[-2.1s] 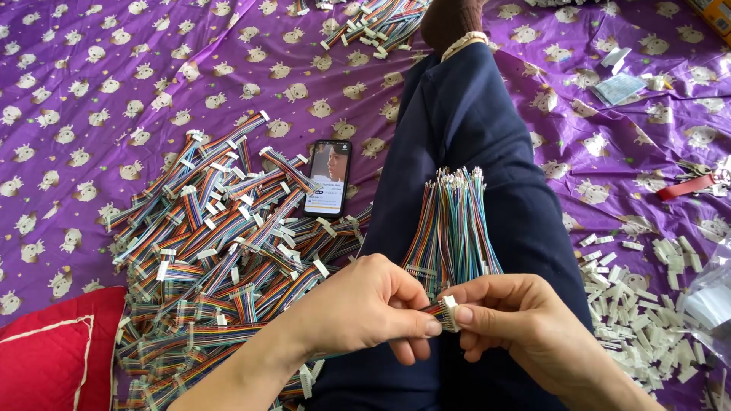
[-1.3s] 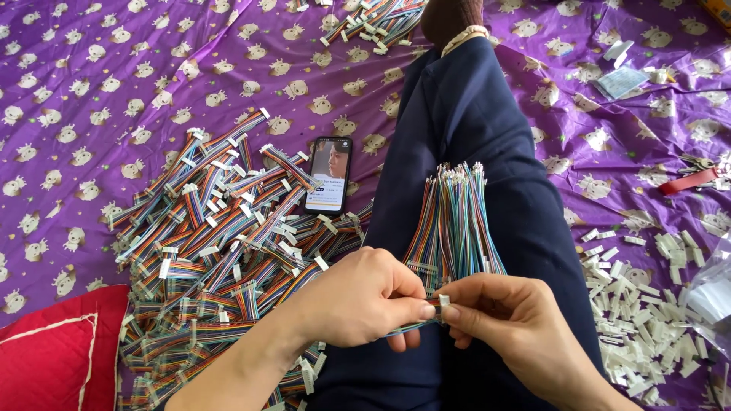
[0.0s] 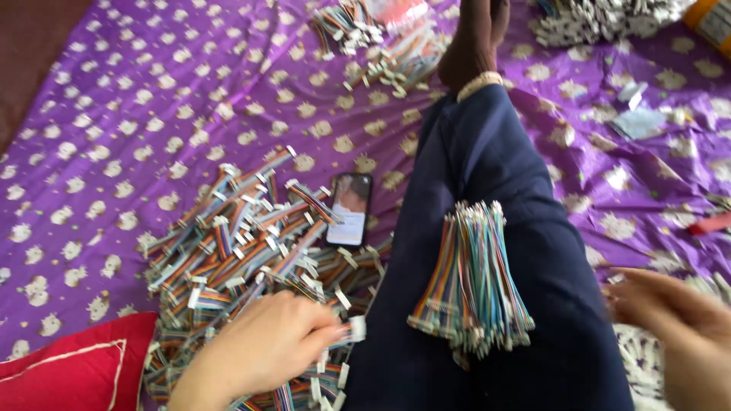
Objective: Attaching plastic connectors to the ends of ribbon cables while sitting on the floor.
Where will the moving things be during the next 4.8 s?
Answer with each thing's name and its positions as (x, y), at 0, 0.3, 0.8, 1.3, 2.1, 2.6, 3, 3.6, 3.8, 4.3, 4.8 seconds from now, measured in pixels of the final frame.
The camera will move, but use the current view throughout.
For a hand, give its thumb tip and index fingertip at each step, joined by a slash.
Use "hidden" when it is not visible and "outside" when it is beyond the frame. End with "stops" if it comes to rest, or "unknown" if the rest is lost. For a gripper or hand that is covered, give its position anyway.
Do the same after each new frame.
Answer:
rainbow ribbon cable: (331, 337) (318, 309) hidden hidden hidden hidden hidden hidden hidden hidden hidden
rainbow ribbon cable: hidden hidden hidden (447, 263) (456, 268) (435, 269) (430, 289) (459, 361) (458, 365) (461, 371) (452, 373)
handful of white plastic connectors: hidden (657, 321) (679, 321) (707, 322) (590, 337) (510, 347) (509, 372) (521, 337) (526, 320) (535, 334) (528, 346)
white plastic connector: (358, 329) (339, 294) hidden hidden hidden hidden hidden hidden hidden hidden hidden
left hand: (337, 335)/(309, 354) (331, 325)/(329, 309) (382, 319)/(381, 298) (445, 301)/(426, 304) (480, 344)/(465, 370) (472, 314)/(487, 320) (419, 252)/(441, 255) (495, 321)/(508, 321) (497, 319)/(508, 321) (502, 336)/(512, 337) (491, 335)/(501, 339)
right hand: (633, 296)/(629, 277) (638, 340)/(632, 317) (654, 310)/(655, 334) (728, 300)/(722, 279) (493, 326)/(482, 343) (478, 346)/(468, 352) (471, 371)/(459, 369) (494, 290)/(471, 303) (487, 293)/(476, 309) (500, 289)/(488, 316) (491, 300)/(472, 322)

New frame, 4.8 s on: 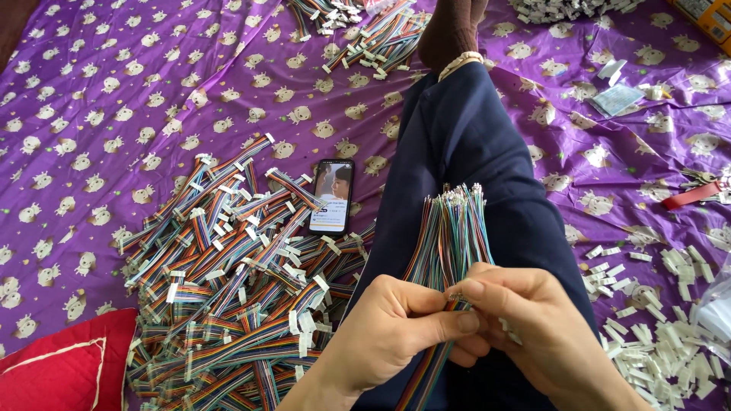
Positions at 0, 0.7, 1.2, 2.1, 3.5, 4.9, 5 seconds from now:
rainbow ribbon cable: (434, 360) (443, 308) (429, 293) (426, 301) (429, 317) (368, 347) (369, 349)
handful of white plastic connectors: (509, 330) (485, 323) (503, 321) (502, 325) (497, 345) (497, 315) (494, 314)
left hand: (470, 321)/(482, 324) (465, 312)/(466, 322) (444, 290)/(458, 298) (443, 297)/(454, 297) (432, 324)/(447, 321) (415, 338)/(415, 352) (414, 338)/(414, 352)
right hand: (472, 286)/(454, 309) (476, 280)/(461, 291) (490, 265)/(468, 295) (481, 279)/(479, 307) (470, 305)/(448, 321) (458, 326)/(439, 321) (458, 327)/(439, 322)

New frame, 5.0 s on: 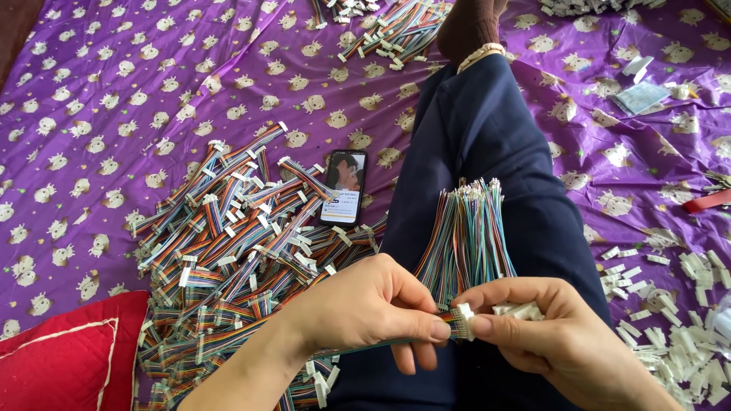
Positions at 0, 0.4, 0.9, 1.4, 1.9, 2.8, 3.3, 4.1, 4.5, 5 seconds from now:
rainbow ribbon cable: (391, 341) (386, 342) (408, 338) (425, 325) (422, 332) (423, 305) (415, 326) hidden hidden hidden
rainbow ribbon cable: hidden hidden hidden hidden hidden hidden hidden (442, 270) (456, 259) (434, 249)
handful of white plastic connectors: (520, 312) (515, 313) (510, 313) (509, 314) (506, 320) (506, 313) (498, 323) (501, 356) (505, 337) (505, 340)
white plastic connector: (465, 321) (463, 321) (458, 314) (460, 312) (457, 319) (460, 307) (441, 326) hidden hidden hidden
left hand: (442, 334)/(440, 348) (442, 334)/(437, 349) (443, 332)/(438, 346) (444, 326)/(437, 346) (438, 330)/(424, 352) (440, 315)/(428, 333) (421, 332)/(416, 353) (433, 292)/(425, 308) (456, 322)/(475, 307) (459, 311)/(478, 310)
right hand: (481, 323)/(460, 317) (477, 325)/(460, 318) (468, 321)/(457, 313) (465, 321)/(455, 313) (463, 328)/(452, 320) (470, 313)/(460, 305) (461, 333)/(455, 327) (467, 320)/(469, 346) (461, 335)/(463, 357) (465, 343)/(464, 355)

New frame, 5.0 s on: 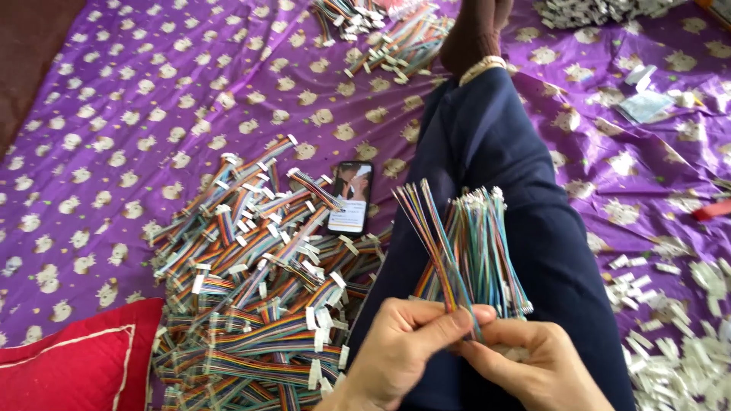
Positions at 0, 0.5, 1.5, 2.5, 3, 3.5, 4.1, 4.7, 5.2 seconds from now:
rainbow ribbon cable: (441, 260) (438, 273) (451, 375) (429, 365) (428, 363) (428, 362) (428, 364) (423, 364) (436, 329)
handful of white plastic connectors: (514, 353) (518, 358) (536, 316) (524, 336) (524, 341) (523, 343) (517, 343) (521, 340) (503, 332)
left hand: (465, 321)/(484, 320) (472, 325)/(486, 319) (485, 332)/(491, 342) (469, 322)/(481, 326) (464, 318)/(477, 320) (461, 319)/(474, 327) (463, 319)/(476, 329) (458, 318)/(473, 320) (447, 319)/(460, 321)
right hand: (474, 355)/(472, 367) (482, 367)/(478, 368) (481, 315)/(467, 317) (493, 293)/(484, 319) (494, 294)/(482, 319) (494, 291)/(473, 306) (487, 293)/(465, 310) (486, 298)/(460, 305) (493, 283)/(457, 286)

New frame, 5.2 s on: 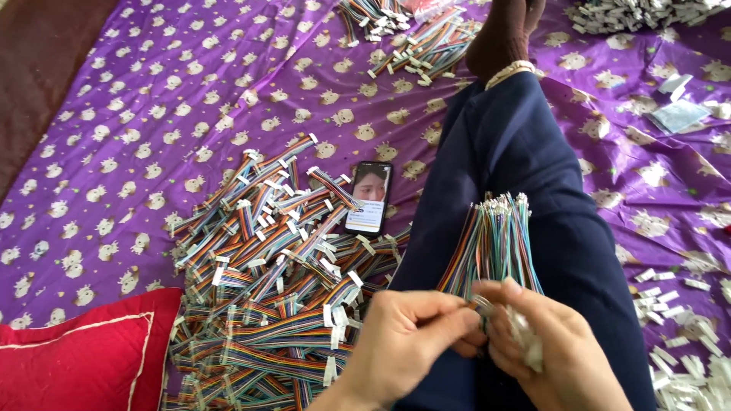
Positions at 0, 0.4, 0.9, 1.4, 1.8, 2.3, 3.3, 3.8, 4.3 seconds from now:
rainbow ribbon cable: (457, 331) (419, 355) (420, 364) (419, 359) (408, 348) (410, 346) (399, 312) stops
handful of white plastic connectors: (525, 338) (521, 330) (513, 341) (523, 355) (536, 345) (542, 339) (523, 286) (523, 288) (523, 295)
white plastic connector: hidden hidden hidden (473, 316) (482, 328) (483, 323) (474, 290) (473, 291) (474, 301)
left hand: (470, 322)/(483, 324) (463, 329)/(470, 330) (468, 337)/(475, 344) (475, 340)/(482, 341) (465, 337)/(464, 348) (463, 335)/(459, 348) (461, 305)/(455, 314) (458, 307)/(455, 317) (456, 309)/(451, 322)
right hand: (516, 288)/(478, 289) (510, 285)/(472, 280) (487, 330)/(474, 312) (487, 328)/(460, 319) (498, 335)/(477, 325) (499, 325)/(475, 316) (486, 290)/(471, 284) (486, 292)/(469, 287) (486, 299)/(469, 294)

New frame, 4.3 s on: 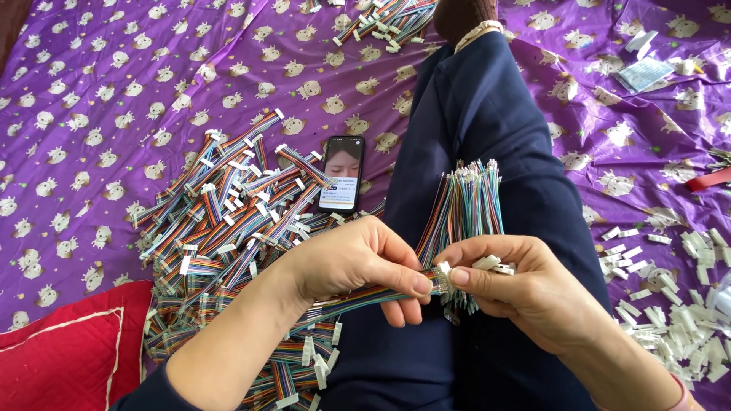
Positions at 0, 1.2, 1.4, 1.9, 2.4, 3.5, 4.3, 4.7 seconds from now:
rainbow ribbon cable: (369, 297) (374, 307) (373, 308) (375, 311) (379, 306) (412, 280) (425, 293) hidden
handful of white plastic connectors: (493, 266) (496, 270) (495, 276) (495, 275) (485, 276) (486, 279) (489, 282) (564, 273)
left hand: (424, 287)/(421, 300) (428, 291)/(425, 303) (423, 298)/(424, 309) (432, 300)/(426, 310) (429, 289)/(428, 302) (430, 293)/(421, 313) (425, 281)/(415, 296) (386, 295)/(379, 292)
right hand: (457, 274)/(441, 269) (458, 278)/(442, 267) (457, 286)/(441, 281) (457, 283)/(441, 277) (448, 279)/(436, 272) (450, 280)/(440, 274) (455, 287)/(444, 277) (567, 216)/(522, 242)

